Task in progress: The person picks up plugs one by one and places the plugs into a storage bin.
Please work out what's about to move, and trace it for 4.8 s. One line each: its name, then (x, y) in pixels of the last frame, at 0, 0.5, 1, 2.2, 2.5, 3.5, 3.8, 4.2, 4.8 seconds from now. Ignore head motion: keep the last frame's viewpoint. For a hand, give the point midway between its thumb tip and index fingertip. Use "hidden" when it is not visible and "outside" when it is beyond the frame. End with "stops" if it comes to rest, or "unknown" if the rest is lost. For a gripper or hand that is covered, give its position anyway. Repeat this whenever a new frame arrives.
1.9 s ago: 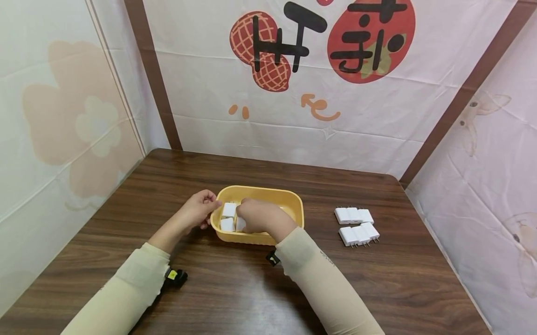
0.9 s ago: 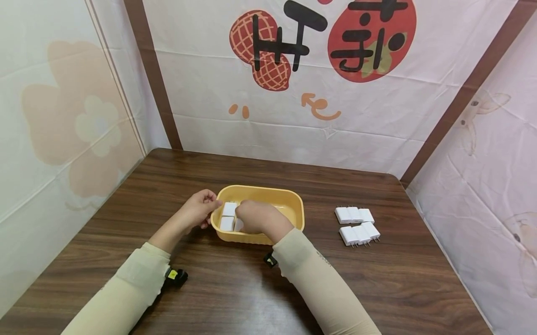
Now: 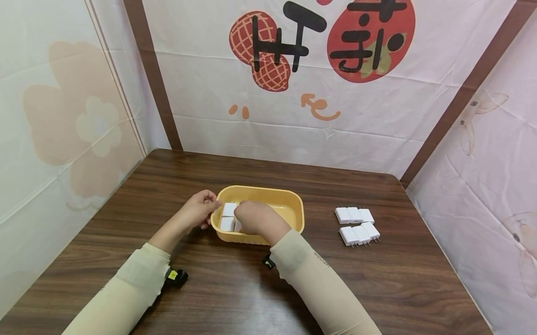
right hand: (231, 225) (231, 226) (236, 226) (257, 228) (262, 228) (288, 209) (298, 207) (314, 203) (320, 205)

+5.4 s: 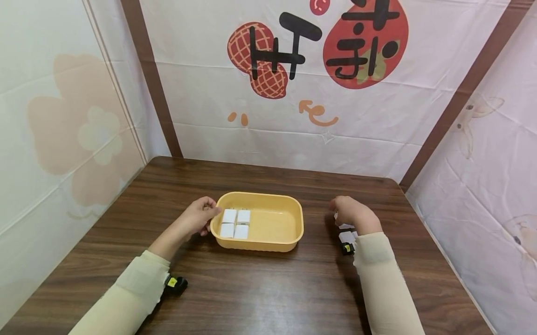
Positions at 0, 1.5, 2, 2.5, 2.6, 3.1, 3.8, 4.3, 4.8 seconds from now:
white plug adapter: (341, 221) (338, 219) (338, 219) (336, 217) (335, 215) (331, 212) (325, 208) (320, 206) (309, 205)
right hand: (322, 215) (326, 217) (325, 217) (323, 214) (322, 212) (317, 210) (311, 208) (305, 206) (295, 205)

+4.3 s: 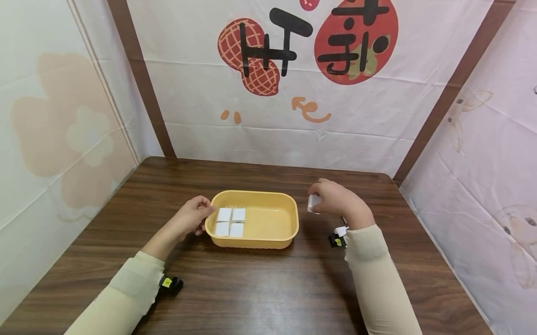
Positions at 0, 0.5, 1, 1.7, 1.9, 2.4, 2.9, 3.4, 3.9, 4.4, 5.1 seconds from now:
white plug adapter: (314, 203) (303, 202) (292, 201) (280, 203) (276, 204) (271, 206) (266, 208) (260, 210) (255, 212) (253, 214) (251, 215)
right hand: (299, 203) (289, 202) (278, 203) (267, 207) (265, 207) (260, 210) (258, 210) (250, 212) (245, 213) stops

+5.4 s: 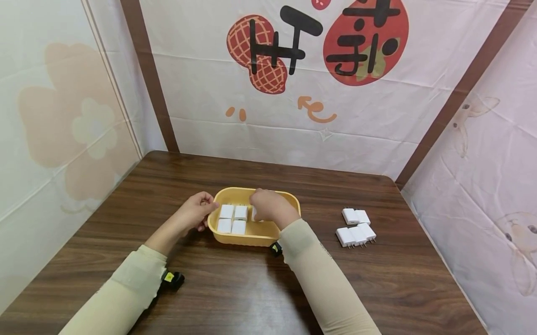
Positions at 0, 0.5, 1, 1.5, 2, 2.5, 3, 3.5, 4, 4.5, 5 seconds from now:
right hand: (246, 213) (245, 213) (244, 214) (243, 213) (241, 210) (241, 210) (243, 212) (250, 212) (258, 215) (268, 217) (272, 217)

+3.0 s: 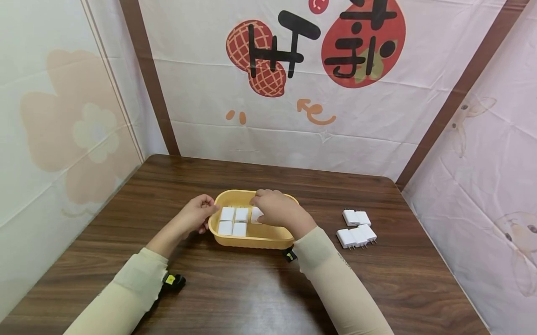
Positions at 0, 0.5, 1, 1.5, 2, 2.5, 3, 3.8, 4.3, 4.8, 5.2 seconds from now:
right hand: (244, 214) (250, 214) (259, 216) (268, 218) (273, 219) (283, 220) (300, 226) (324, 232) (332, 236) (335, 232) (330, 234)

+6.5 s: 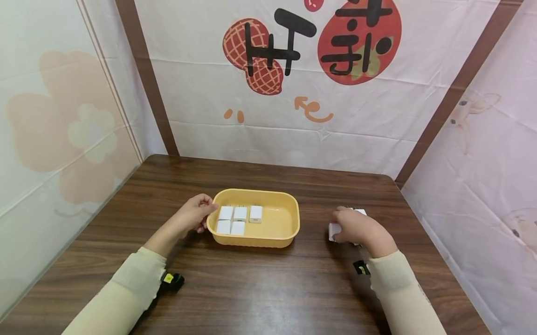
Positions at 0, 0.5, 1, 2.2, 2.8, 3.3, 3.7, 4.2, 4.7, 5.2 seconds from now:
white plug adapter: (334, 232) (332, 228) (327, 221) (305, 213) (294, 211) (283, 211) (277, 211) (268, 215) (264, 214) (259, 217)
right hand: (322, 230) (319, 229) (314, 222) (292, 214) (281, 214) (270, 214) (264, 214) (255, 219) (251, 217) (247, 221)

